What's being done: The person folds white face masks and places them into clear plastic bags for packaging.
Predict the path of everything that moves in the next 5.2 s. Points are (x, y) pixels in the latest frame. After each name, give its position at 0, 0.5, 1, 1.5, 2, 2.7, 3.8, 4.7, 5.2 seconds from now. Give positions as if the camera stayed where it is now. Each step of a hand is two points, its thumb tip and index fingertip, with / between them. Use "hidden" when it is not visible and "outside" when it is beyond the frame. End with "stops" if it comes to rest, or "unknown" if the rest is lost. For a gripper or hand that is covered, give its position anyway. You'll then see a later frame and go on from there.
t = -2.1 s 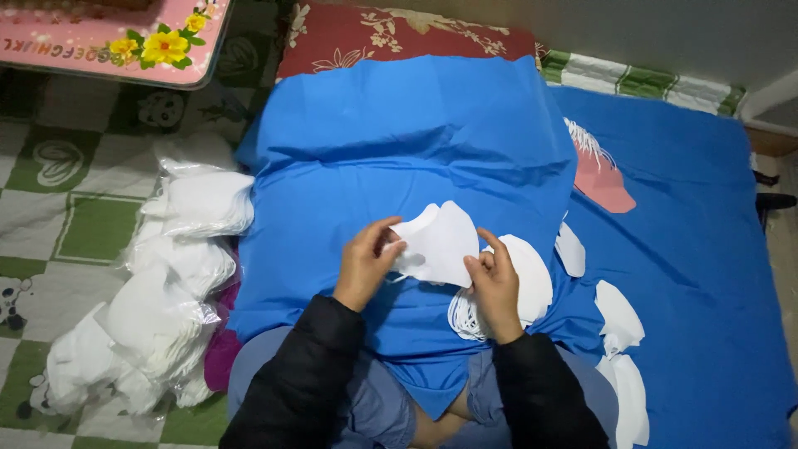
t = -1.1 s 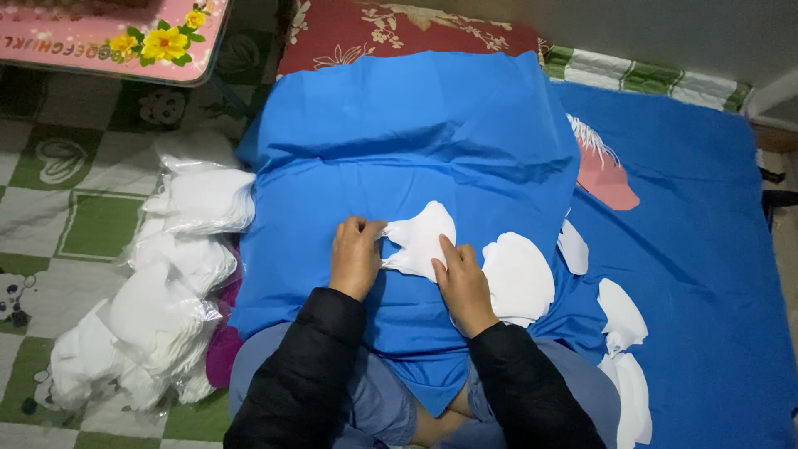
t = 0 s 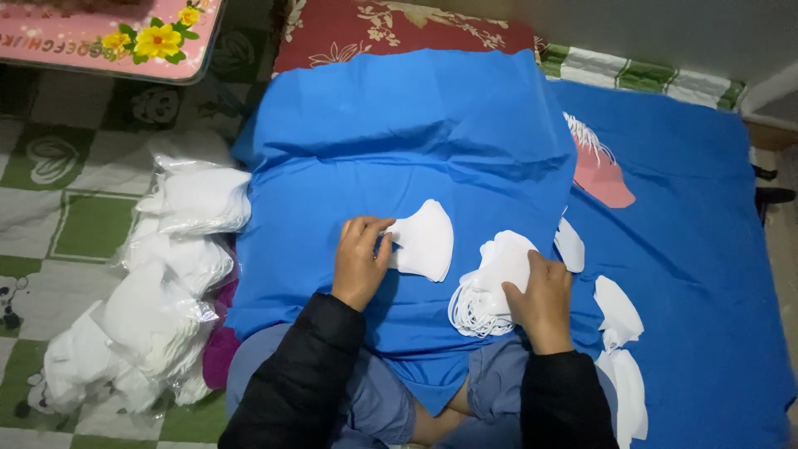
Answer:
white face mask: (501, 272) (501, 272) (489, 270) (490, 274) (459, 289) (433, 244) (418, 238) stops
left hand: (387, 237)/(395, 225) (391, 241)/(400, 228) (394, 244)/(402, 230) (395, 245)/(404, 233) (452, 306)/(442, 245) (394, 241)/(398, 228) (371, 242)/(379, 227) (393, 238)/(397, 222) (392, 239)/(398, 222)
right hand: (504, 288)/(531, 254) (502, 285)/(527, 256) (501, 286)/(526, 260) (500, 286)/(523, 266) (484, 288)/(493, 270) (455, 261)/(457, 238) (441, 253)/(439, 231) (508, 285)/(529, 252) (510, 283)/(529, 256)

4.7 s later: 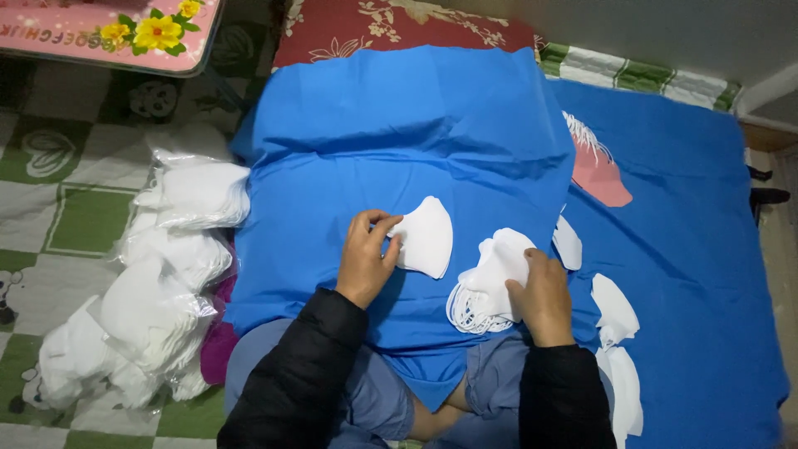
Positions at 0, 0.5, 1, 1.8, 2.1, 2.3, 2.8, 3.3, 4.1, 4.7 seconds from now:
white face mask: (501, 269) (503, 270) (496, 293) (430, 237) stops
white face mask: hidden hidden hidden (521, 269) (521, 269) (521, 269) (521, 269) (521, 269) (502, 271) (499, 288)
left hand: (395, 237)/(400, 222) (395, 238)/(401, 221) (428, 254)/(429, 224) (381, 232)/(382, 223) (377, 238)/(378, 223) (374, 239)/(375, 222) (371, 242)/(379, 224) (392, 227)/(391, 215) (395, 231)/(395, 218) (407, 238)/(410, 223)
right hand: (509, 286)/(530, 253) (511, 283)/(531, 257) (512, 285)/(513, 278) (455, 243)/(455, 218) (450, 244)/(444, 221) (448, 244)/(441, 222) (446, 244)/(439, 221) (515, 278)/(535, 248) (508, 277)/(521, 254) (522, 275)/(523, 272)

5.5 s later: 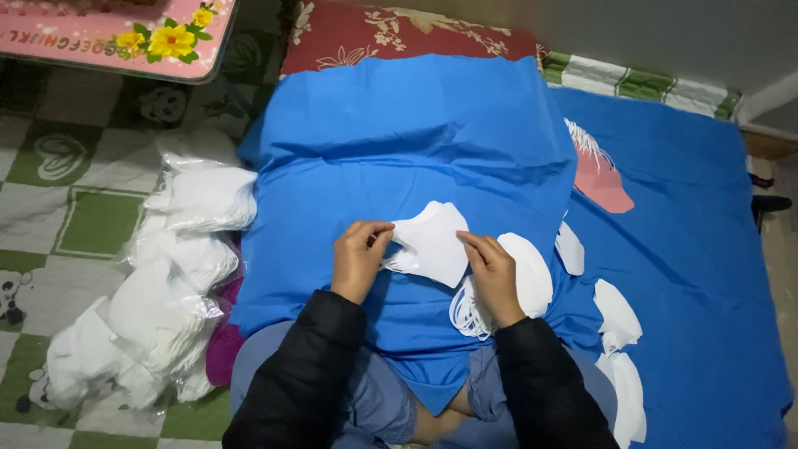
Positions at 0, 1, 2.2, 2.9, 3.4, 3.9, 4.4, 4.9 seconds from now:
white face mask: (526, 272) (526, 272) (497, 280) (498, 278) (494, 281) (460, 312) (461, 315) (444, 265)
left hand: (390, 236)/(392, 227) (376, 242)/(383, 228) (390, 237)/(392, 226) (390, 239)/(394, 227) (401, 243)/(408, 229) (433, 277)/(440, 247) (452, 297)/(455, 253) (416, 257)/(418, 246)
right hand: (465, 247)/(457, 234) (453, 255)/(437, 235) (503, 283)/(522, 269) (504, 282)/(524, 261) (499, 277)/(510, 259) (477, 287)/(481, 265) (468, 305)/(468, 294) (479, 273)/(492, 234)

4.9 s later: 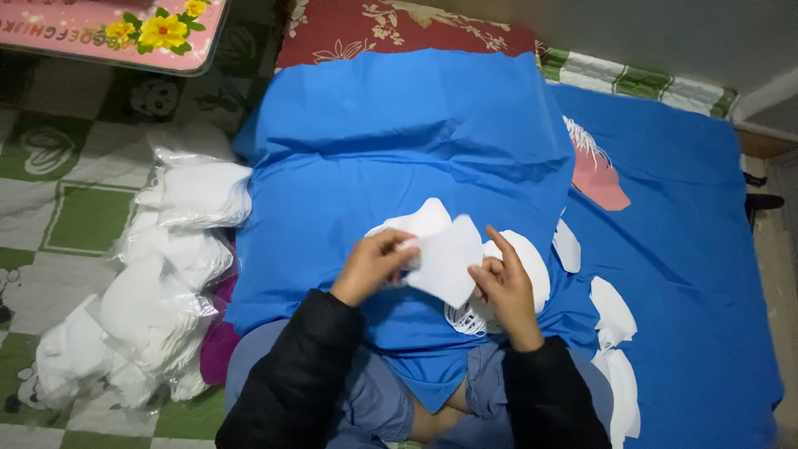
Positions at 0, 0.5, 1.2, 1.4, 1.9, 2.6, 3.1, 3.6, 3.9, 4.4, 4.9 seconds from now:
white face mask: (445, 261) (423, 238) (424, 241) (423, 243) (425, 236) (425, 236) (425, 236) (425, 236) (425, 236) hidden hidden
white face mask: (526, 266) (526, 266) (526, 266) (526, 266) (526, 266) (526, 266) (490, 279) (480, 302) (462, 281) (432, 238) (419, 237)
left hand: (413, 253)/(415, 241) (382, 243)/(384, 221) (399, 248)/(406, 224) (399, 257)/(407, 226) (400, 254)/(409, 221) (412, 249)/(421, 229) (413, 248)/(421, 229) (446, 284)/(450, 256) (436, 276)/(437, 277) (384, 234)/(389, 221) (374, 244)/(376, 223)
right hand: (476, 269)/(490, 231) (446, 244)/(451, 215) (425, 279)/(451, 223) (426, 281)/(448, 227) (515, 284)/(531, 260) (501, 288)/(522, 264) (501, 286)/(521, 264) (505, 297)/(507, 297) (490, 273)/(492, 251) (457, 248)/(467, 219) (443, 249)/(443, 226)

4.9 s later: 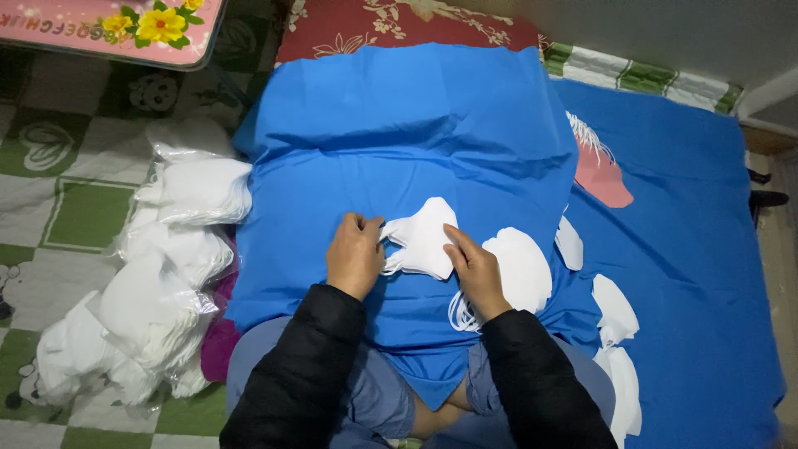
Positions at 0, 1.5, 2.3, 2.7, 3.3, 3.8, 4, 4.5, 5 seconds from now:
white face mask: (519, 268) (492, 283) (455, 274) (439, 240) (425, 238) stops
left hand: (376, 243)/(378, 221) (383, 248)/(401, 214) (429, 265)/(435, 264) (398, 235)/(397, 215) (381, 249)/(386, 224) (372, 246)/(382, 228) (391, 252)/(385, 221) (398, 236)/(395, 211) (396, 234)/(395, 209)
right hand: (445, 247)/(446, 224) (506, 285)/(522, 284) (481, 282)/(482, 258) (468, 253)/(475, 226) (451, 249)/(456, 222) (449, 251)/(444, 229) (485, 249)/(485, 225) (506, 285)/(527, 259) (507, 284)/(529, 256)

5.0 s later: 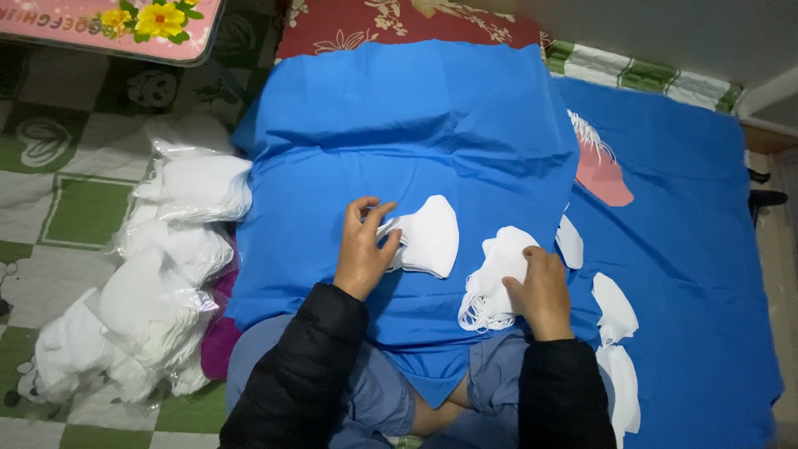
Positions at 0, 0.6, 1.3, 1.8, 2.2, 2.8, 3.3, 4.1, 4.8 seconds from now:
white face mask: (504, 267) (500, 269) (462, 282) (436, 233) (429, 233) (422, 237) (432, 234) stops
white face mask: hidden hidden (517, 264) (517, 264) (517, 264) (517, 264) (517, 264) (500, 271) (504, 286)
left hand: (396, 232)/(395, 206) (400, 236)/(398, 210) (441, 294)/(445, 261) (391, 230)/(391, 204) (387, 236)/(391, 215) (374, 238)/(382, 225) (409, 241)/(409, 212) (414, 245)/(420, 222) (443, 267)/(441, 235)
right hand: (507, 281)/(529, 254) (504, 282)/(519, 261) (493, 271)/(488, 259) (466, 260)/(474, 228) (456, 259)/(457, 233) (448, 263)/(441, 237) (509, 287)/(526, 257) (504, 282)/(523, 260) (527, 282)/(526, 289)

